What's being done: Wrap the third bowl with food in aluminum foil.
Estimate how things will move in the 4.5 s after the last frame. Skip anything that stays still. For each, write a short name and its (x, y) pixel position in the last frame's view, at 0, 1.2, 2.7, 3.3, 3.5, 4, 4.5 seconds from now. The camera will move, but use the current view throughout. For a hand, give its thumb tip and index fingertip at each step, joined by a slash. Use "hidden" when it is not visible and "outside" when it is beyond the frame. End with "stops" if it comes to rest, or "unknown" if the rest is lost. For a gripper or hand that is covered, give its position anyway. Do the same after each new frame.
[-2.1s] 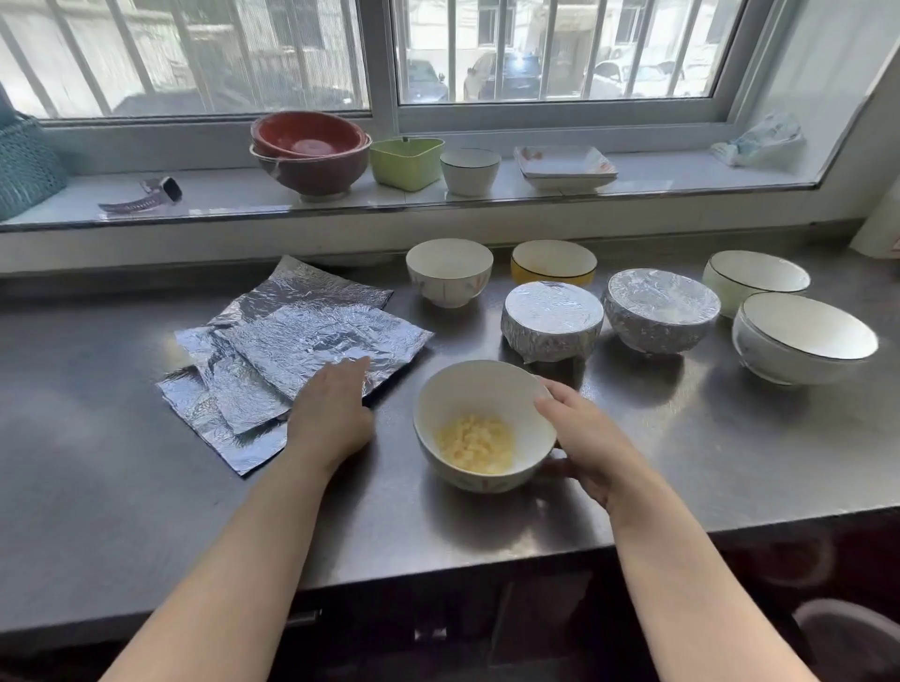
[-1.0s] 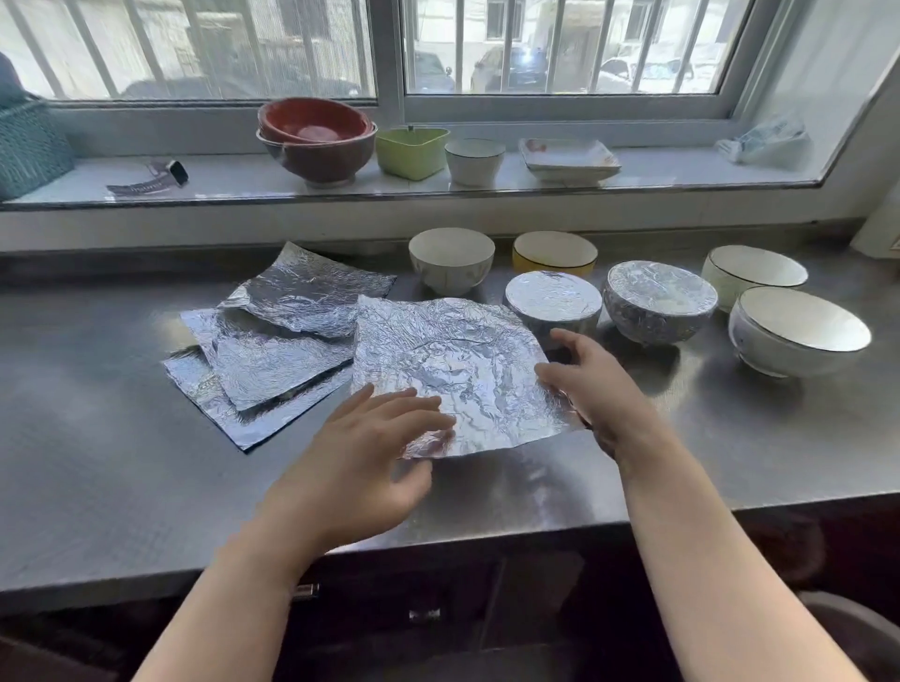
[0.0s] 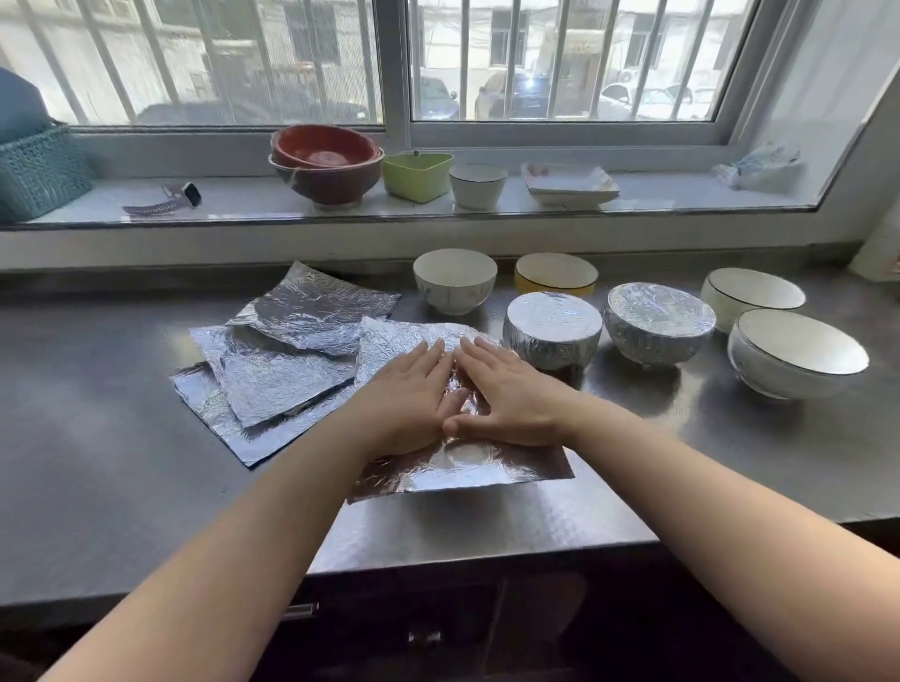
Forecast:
left hand: (462, 389)/(451, 343) (471, 412)/(448, 347) (454, 469)/(447, 352) (460, 466)/(446, 362) (461, 461)/(418, 345) (434, 478)/(408, 387) (441, 491)/(419, 381)
right hand: (439, 425)/(455, 342) (444, 441)/(460, 342) (474, 482)/(444, 351) (467, 479)/(468, 340) (463, 476)/(484, 338) (464, 484)/(487, 339) (470, 480)/(479, 342)

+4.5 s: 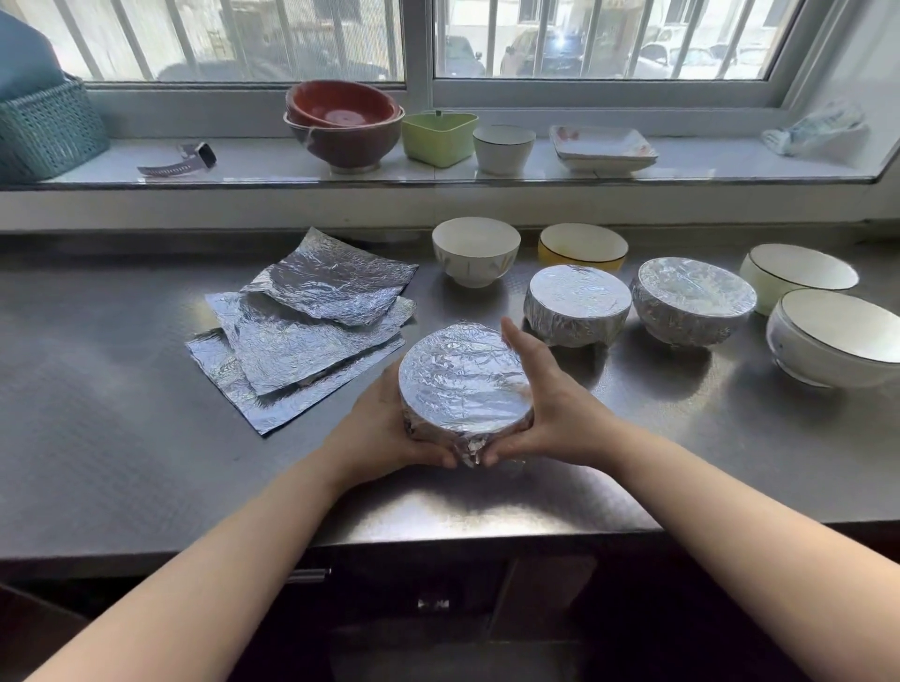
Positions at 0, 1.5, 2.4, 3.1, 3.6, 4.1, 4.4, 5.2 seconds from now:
left hand: (455, 468)/(435, 355) (500, 450)/(482, 339) (436, 454)/(424, 324) (530, 412)/(486, 331) (526, 411)/(491, 329) (524, 414)/(491, 333) (522, 418)/(492, 334) (521, 422)/(494, 338)
right hand: (485, 458)/(499, 316) (547, 336)/(529, 311) (502, 344)/(477, 343) (519, 342)/(497, 345) (499, 334)/(481, 320) (503, 334)/(478, 327) (503, 344)/(478, 346) (499, 349)/(478, 370)

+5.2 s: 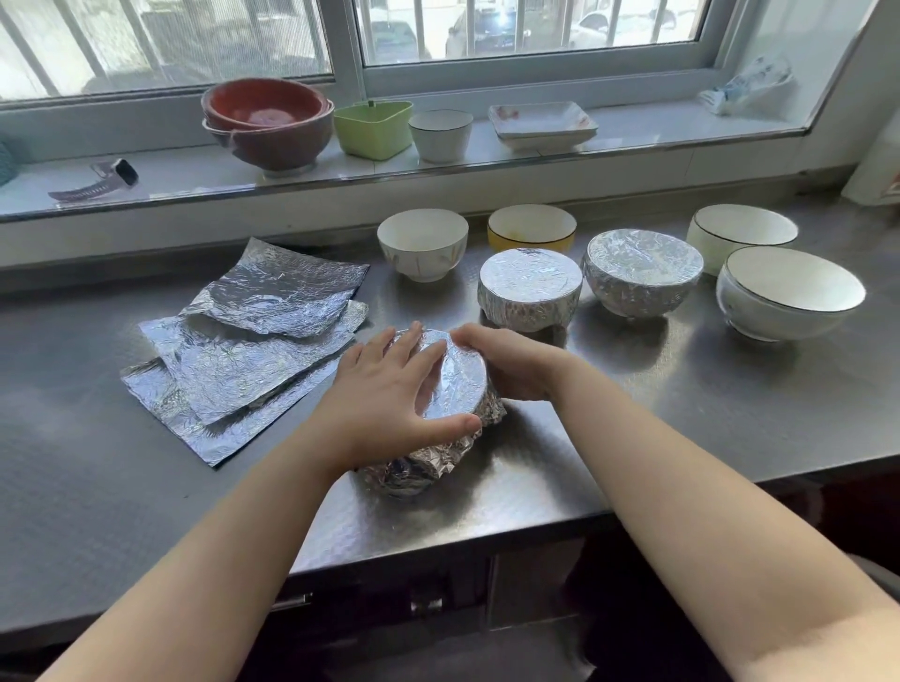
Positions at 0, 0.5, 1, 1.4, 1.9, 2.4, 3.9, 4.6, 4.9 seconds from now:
left hand: (475, 420)/(445, 335) (470, 421)/(447, 332) (472, 419)/(447, 331) (477, 423)/(447, 334) (477, 420)/(447, 336) (477, 421)/(447, 335) (484, 418)/(442, 332) (464, 431)/(405, 328) (467, 425)/(401, 330)
right hand: (451, 345)/(433, 369) (451, 349)/(449, 313) (457, 350)/(461, 317) (458, 337)/(445, 346) (464, 350)/(440, 361) (519, 357)/(515, 355) (471, 370)/(475, 401) (483, 357)/(460, 390) (517, 359)/(515, 335)

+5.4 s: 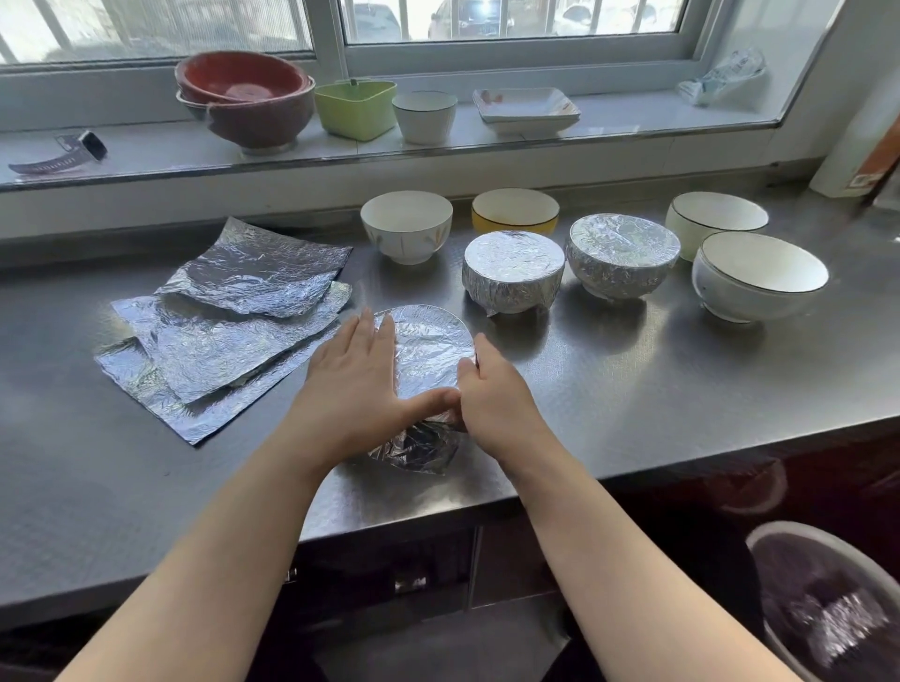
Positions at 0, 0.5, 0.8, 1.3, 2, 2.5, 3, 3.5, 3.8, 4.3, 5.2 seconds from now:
white bowl with yellow food: (411, 388) (412, 389) (413, 389) (414, 394) (416, 396) (419, 399) (421, 405) stops
aluminum foil sheet: (413, 380) (415, 381) (416, 384) (417, 388) (418, 390) (422, 394) stops
left hand: (456, 392)/(386, 310) (458, 391)/(386, 310) (440, 364)/(385, 308) (447, 358)/(450, 314) (449, 362)/(444, 314) (451, 365)/(435, 313) (445, 359)/(425, 312) (445, 358)/(425, 313) (450, 353)/(411, 313) (457, 363)/(401, 320) (452, 397)/(431, 316)
right hand: (466, 353)/(464, 328) (461, 369)/(468, 387) (468, 359)/(451, 366) (476, 352)/(458, 311) (476, 350)/(459, 370) (474, 339)/(463, 374) (485, 358)/(470, 318) (480, 366)/(435, 352) (476, 363)/(453, 383) (450, 348)/(452, 371) (467, 336)/(450, 338)

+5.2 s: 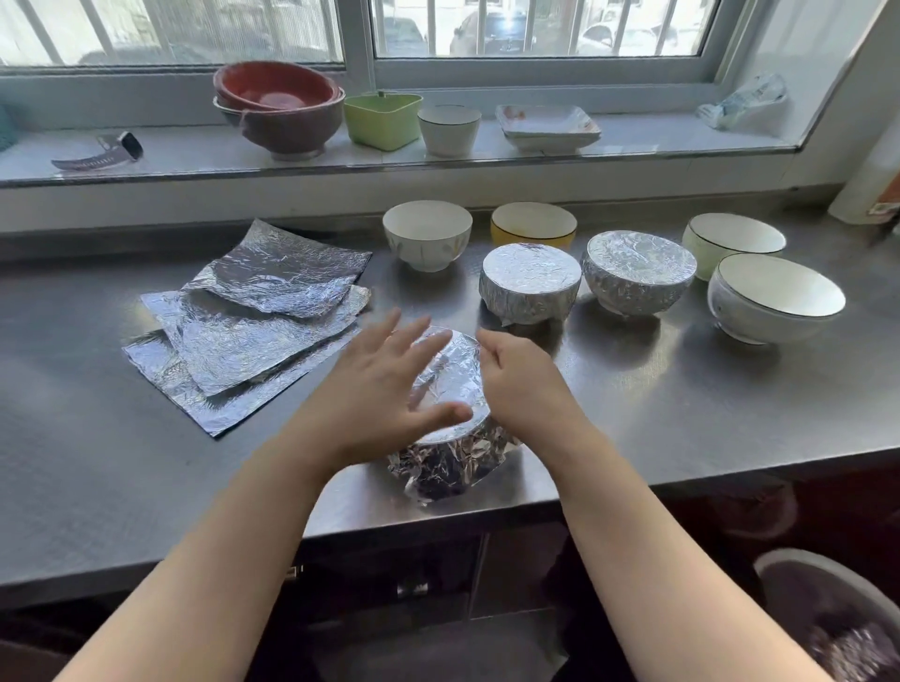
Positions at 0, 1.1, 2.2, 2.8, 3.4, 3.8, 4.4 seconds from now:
aluminum foil sheet: (440, 404) (452, 404) stops
left hand: (470, 402)/(450, 323) (507, 419)/(445, 329) (520, 421)/(436, 327) (517, 420)/(436, 327) (503, 441)/(432, 328) stops
right hand: (485, 344)/(467, 345) (507, 332)/(498, 315) (501, 358)/(460, 366) (505, 361)/(501, 331) (500, 360)/(499, 332) (501, 365)/(482, 350) (505, 369)/(475, 378)

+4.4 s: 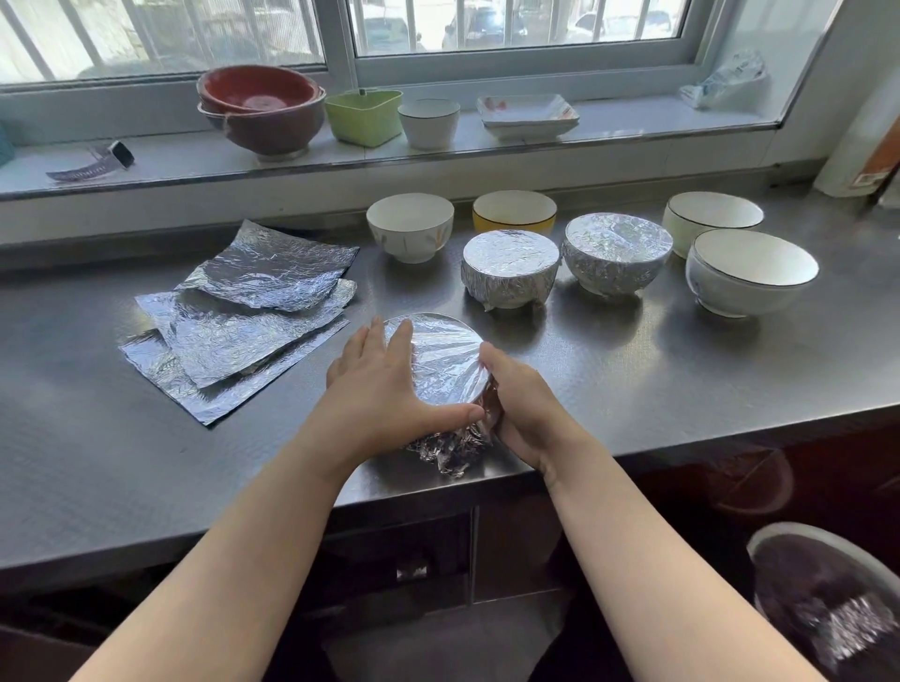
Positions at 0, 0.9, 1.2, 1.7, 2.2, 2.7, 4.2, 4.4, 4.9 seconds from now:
white bowl with yellow food: (426, 392) (434, 385) (432, 383) (431, 378) (436, 380) (437, 381) (448, 386) (449, 386) (442, 384)
aluminum foil sheet: (430, 384) (437, 378) (435, 376) (433, 371) (439, 373) stops
left hand: (479, 414)/(407, 315) (469, 352)/(414, 282) (465, 376)/(453, 310) (469, 371)/(441, 306) (472, 372)/(438, 309) (442, 348)/(432, 313) (457, 370)/(391, 321) (454, 361)/(398, 293) (479, 407)/(434, 309)
right hand: (481, 348)/(454, 359) (493, 330)/(497, 293) (477, 340)/(484, 299) (470, 331)/(461, 313) (516, 315)/(447, 347) (482, 341)/(491, 308) (479, 313)/(454, 341) (518, 290)/(507, 309) (471, 331)/(471, 311)

